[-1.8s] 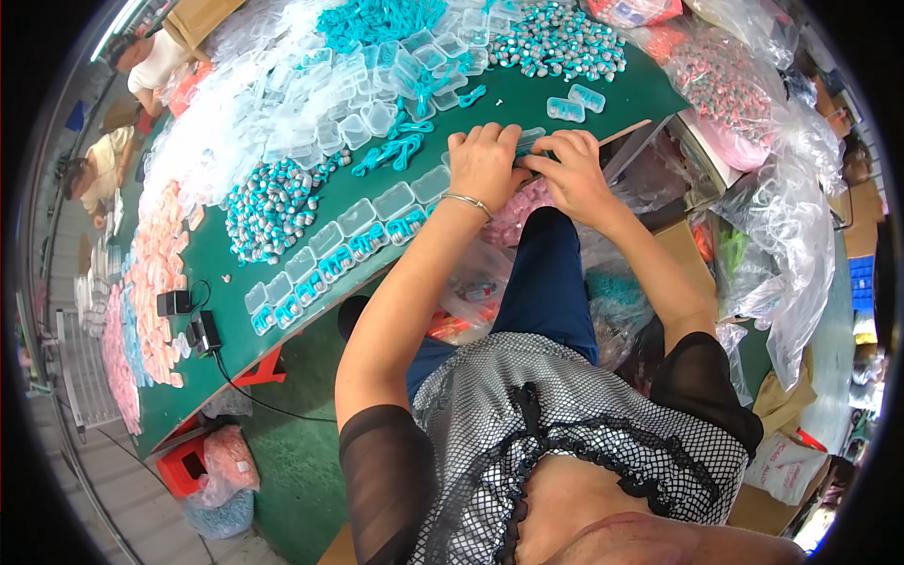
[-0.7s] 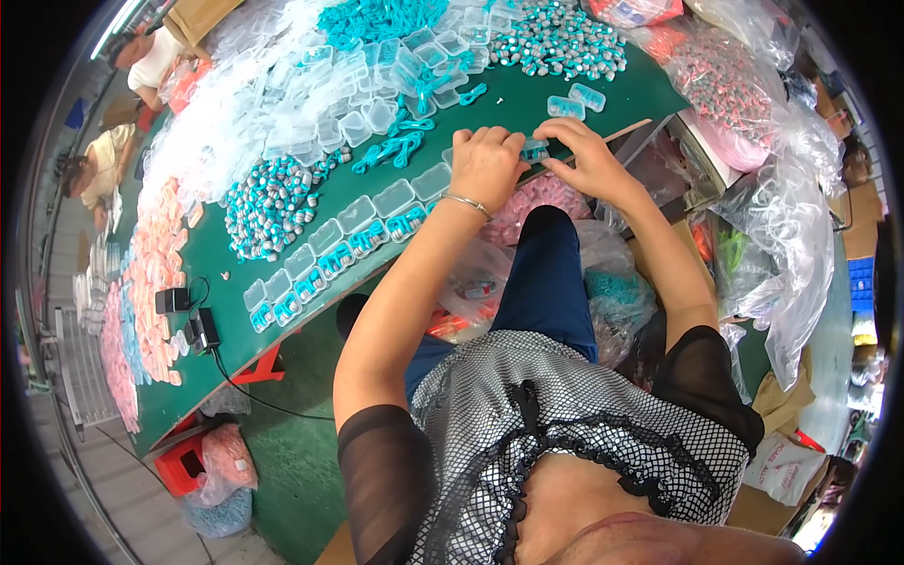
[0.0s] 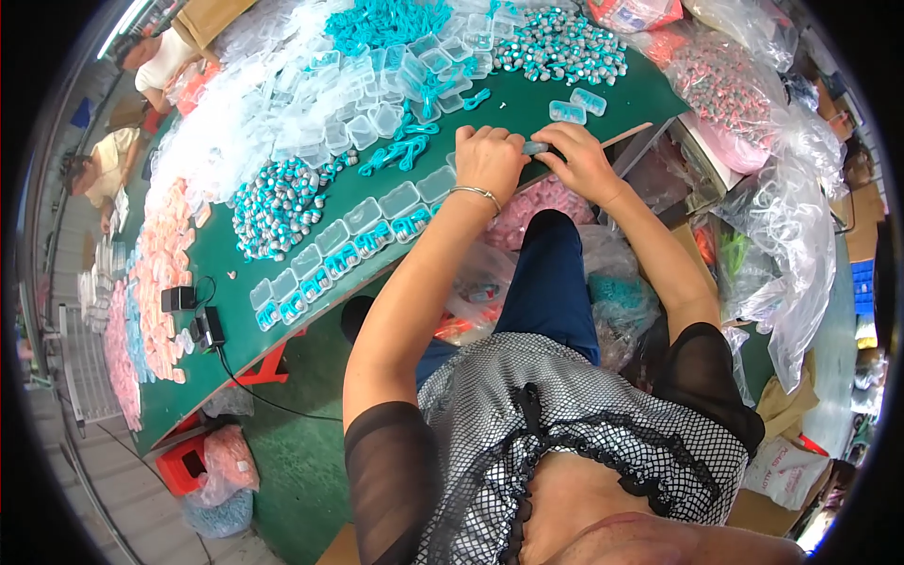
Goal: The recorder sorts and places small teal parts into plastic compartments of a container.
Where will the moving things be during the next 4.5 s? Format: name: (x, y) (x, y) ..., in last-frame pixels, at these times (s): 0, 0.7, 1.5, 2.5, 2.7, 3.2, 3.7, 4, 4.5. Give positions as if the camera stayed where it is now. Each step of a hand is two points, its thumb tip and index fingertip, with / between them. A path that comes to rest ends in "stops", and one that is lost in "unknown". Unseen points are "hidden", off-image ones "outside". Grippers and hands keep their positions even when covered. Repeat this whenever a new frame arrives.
clear case with teal earplugs: (534, 147) (540, 123) (531, 119) stops
clear case with teal earplugs: hidden (486, 164) (504, 157) (501, 125) stops
clear case with teal earplugs: (439, 192) (439, 192) hidden (454, 187) (454, 188) (455, 187) (458, 186) (463, 191) (475, 182)
left hand: (525, 161)/(519, 147) (487, 197)/(476, 167) (496, 171)/(491, 155) (463, 219)/(448, 190) (463, 219)/(448, 190) (464, 218)/(449, 192) (464, 219)/(450, 198) (463, 208)/(441, 170) (471, 194)/(460, 185)
right hand: (543, 156)/(541, 137) (487, 151)/(476, 137) (514, 169)/(507, 151) (497, 203)/(473, 186) (501, 201)/(475, 181) (504, 205)/(477, 181) (481, 166)/(459, 152) (463, 168)/(457, 155) (484, 188)/(473, 171)

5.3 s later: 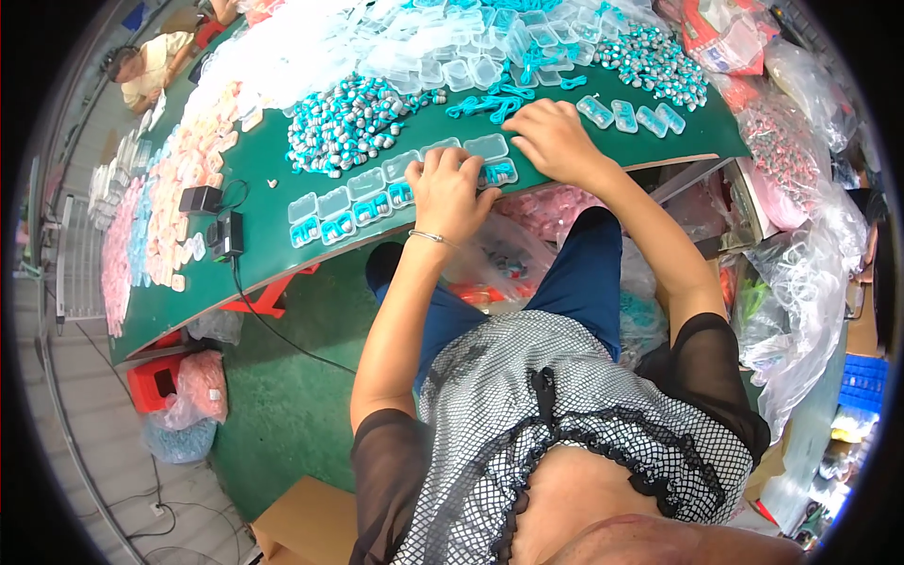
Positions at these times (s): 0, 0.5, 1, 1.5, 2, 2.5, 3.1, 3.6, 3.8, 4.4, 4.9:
clear case with teal earplugs: (490, 160) (504, 165) (522, 162) (543, 135) (534, 138) stops
clear case with teal earplugs: (444, 155) (444, 155) (444, 155) (444, 155) (462, 175) (477, 169) (485, 158) (492, 150) stops
clear case with teal earplugs: (403, 179) (403, 179) (403, 179) (403, 179) (403, 179) (403, 179) (403, 179) (426, 182) (433, 176) (463, 148) (457, 152)
left hand: (492, 194)/(481, 164) (499, 184)/(491, 154) (516, 181)/(510, 158) (450, 198)/(434, 167) (459, 189)/(445, 151) (473, 186)/(463, 165) (417, 206)/(396, 175) (427, 190)/(414, 178) (436, 189)/(420, 184) (384, 219)/(361, 199) (390, 210)/(372, 180)
right hand: (521, 142)/(510, 128) (519, 177)/(508, 155) (531, 170)/(524, 152) (473, 144)/(461, 125) (482, 172)/(470, 154) (488, 174)/(480, 158) (424, 162)/(420, 146) (443, 184)/(431, 168) (447, 180)/(436, 164) (390, 174)/(388, 157) (405, 201)/(386, 183)

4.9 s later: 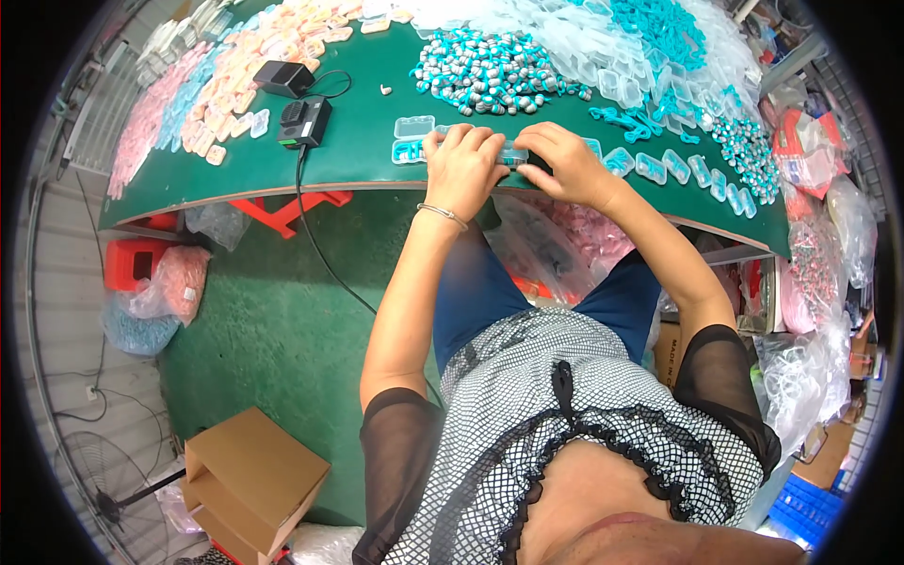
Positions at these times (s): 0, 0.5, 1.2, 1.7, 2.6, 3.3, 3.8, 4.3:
clear case with teal earplugs: (513, 155) (523, 151) (538, 147) (549, 145) (549, 145) (549, 145) (549, 145) hidden
clear case with teal earplugs: (455, 148) (455, 148) (455, 148) (459, 163) (502, 147) (496, 155) (518, 151) (540, 148)
clear case with teal earplugs: (412, 140) (412, 140) (412, 140) (412, 140) (412, 140) (416, 143) (432, 153) (509, 150)
left hand: (503, 169)/(502, 134) (513, 166)/(509, 147) (447, 183)/(430, 156) (457, 177)/(442, 146) (441, 167)/(411, 142) (419, 160)/(390, 119) (434, 162)/(425, 150) (508, 151)/(506, 111)
right hand: (526, 168)/(519, 143) (532, 160)/(528, 143) (480, 137)/(474, 119) (486, 163)/(476, 143) (520, 153)/(511, 139) (438, 122)/(429, 112) (446, 158)/(437, 143) (542, 144)/(531, 119)

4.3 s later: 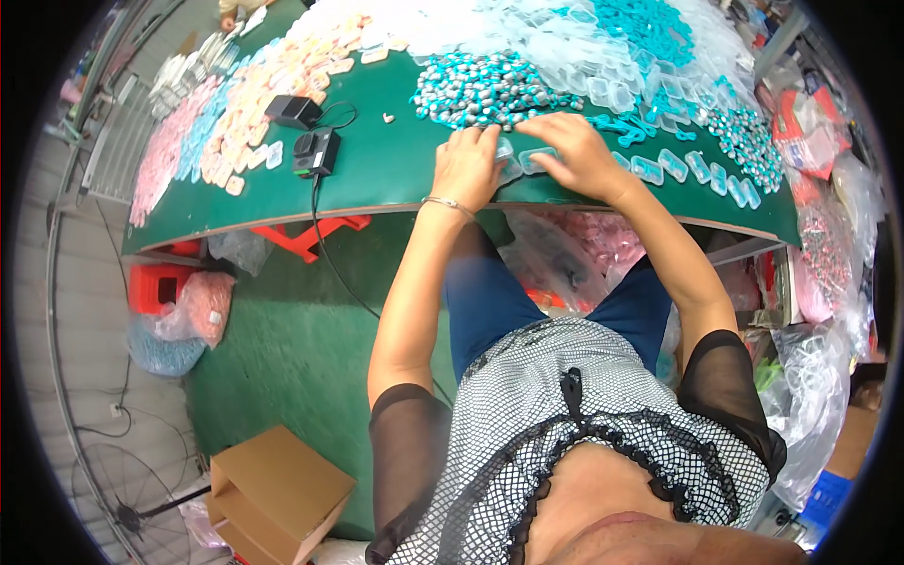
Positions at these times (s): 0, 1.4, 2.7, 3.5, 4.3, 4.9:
clear case with teal earplugs: (537, 161) (577, 154) hidden hidden hidden hidden
clear case with teal earplugs: (506, 165) (584, 153) hidden hidden hidden hidden
left hand: (506, 166)/(500, 128) (575, 170)/(593, 116) (584, 290)/(575, 269) (637, 270)/(649, 261) (681, 173)/(698, 153) (679, 181)/(685, 158)
right hand: (536, 157)/(523, 134) (624, 177)/(623, 149) (585, 270)/(588, 255) (617, 276)/(613, 266) (728, 210)/(741, 185) (727, 195)/(734, 175)

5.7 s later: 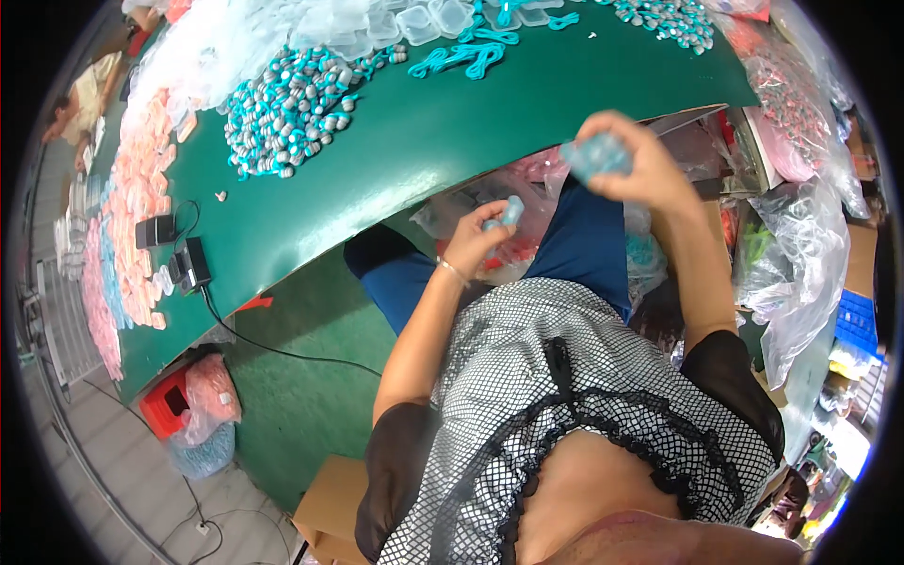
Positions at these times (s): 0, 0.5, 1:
left hand: (511, 228)/(512, 205) (494, 225)/(484, 222) (518, 241)/(524, 223)
right hand: (596, 185)/(583, 141) (494, 230)/(498, 209) (515, 218)/(509, 212)

